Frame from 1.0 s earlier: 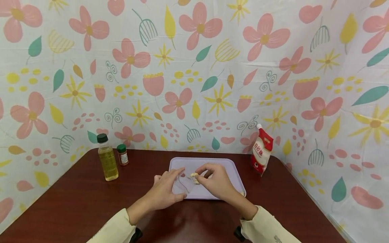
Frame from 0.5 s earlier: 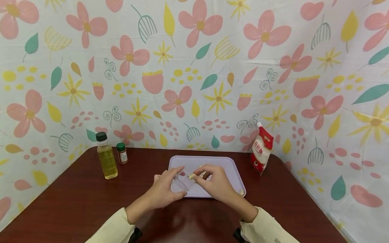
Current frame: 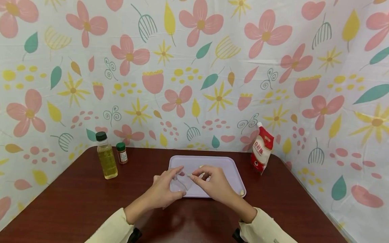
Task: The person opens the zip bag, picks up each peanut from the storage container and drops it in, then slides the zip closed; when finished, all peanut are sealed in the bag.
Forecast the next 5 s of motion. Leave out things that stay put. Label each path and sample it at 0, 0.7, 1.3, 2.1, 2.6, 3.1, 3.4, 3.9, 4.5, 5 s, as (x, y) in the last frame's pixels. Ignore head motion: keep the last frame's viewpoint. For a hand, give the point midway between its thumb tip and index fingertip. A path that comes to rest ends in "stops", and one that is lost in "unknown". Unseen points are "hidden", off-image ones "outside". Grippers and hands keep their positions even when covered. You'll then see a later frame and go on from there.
right hand: (197, 177) (201, 175) (207, 176) (210, 180) (211, 181) (211, 181) (212, 180) (211, 178) (208, 176) (203, 178)

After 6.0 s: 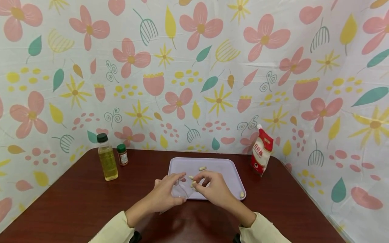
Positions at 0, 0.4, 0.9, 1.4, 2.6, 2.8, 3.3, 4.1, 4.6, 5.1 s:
clear zip bag: (179, 190) (179, 190) (176, 184) (171, 184) (173, 189) (172, 189) (173, 190) stops
peanut in shell: (196, 189) (196, 189) (196, 189) (196, 189) (196, 189) (196, 189) (196, 189) (196, 187) (196, 180) (194, 180)
left hand: (193, 186) (193, 186) (190, 179) (184, 180) (186, 186) (186, 186) (186, 186) (187, 186) stops
right hand: (199, 183) (199, 184) (200, 183) (200, 184) (204, 188) (203, 190) (202, 191) (203, 189) (203, 182) (201, 182)

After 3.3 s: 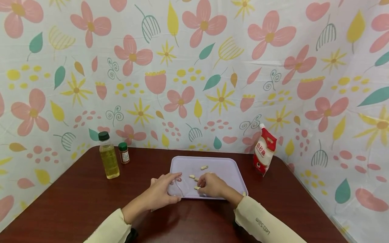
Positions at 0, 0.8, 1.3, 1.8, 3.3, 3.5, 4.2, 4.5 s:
peanut in shell: (198, 188) (198, 187) (198, 180) (196, 180) hidden hidden hidden hidden
right hand: (204, 190) (205, 188) (205, 182) (203, 182) (200, 184) (201, 183) (212, 178) (219, 180)

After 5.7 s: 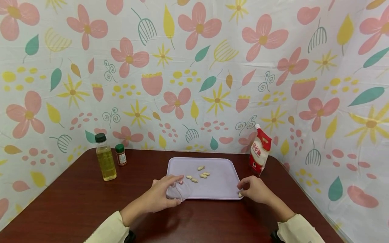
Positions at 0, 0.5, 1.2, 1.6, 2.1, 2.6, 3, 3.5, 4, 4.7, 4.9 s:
peanut in shell: (240, 195) (240, 195) (239, 194) (237, 192) (236, 189) (228, 187) (220, 186) (212, 188) (200, 189) (191, 192) (187, 198)
right hand: (245, 191) (244, 193) (243, 193) (242, 194) (241, 190) (233, 188) (225, 188) (217, 188) (204, 190) (197, 193) (196, 193)

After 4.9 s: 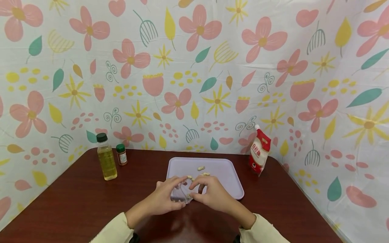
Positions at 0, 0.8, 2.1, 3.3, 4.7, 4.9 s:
clear zip bag: (179, 193) (175, 189) (171, 188) (170, 189) (174, 192) (174, 192)
peanut in shell: (194, 180) (194, 180) (194, 180) (193, 179) (191, 187) (187, 189)
left hand: (194, 190) (189, 184) (183, 186) (183, 187) (188, 190) (188, 190)
right hand: (196, 193) (206, 181) (201, 179) (200, 181) (196, 189) (193, 190)

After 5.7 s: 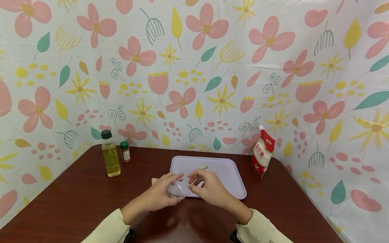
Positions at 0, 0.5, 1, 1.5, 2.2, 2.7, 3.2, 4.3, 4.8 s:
peanut in shell: (192, 176) (192, 176) (192, 176) (192, 176) (192, 176) (191, 177) (192, 178) (191, 177) (186, 184)
right hand: (194, 183) (201, 176) (204, 176) (202, 179) (199, 177) (197, 179) (198, 180) (195, 178) (191, 186)

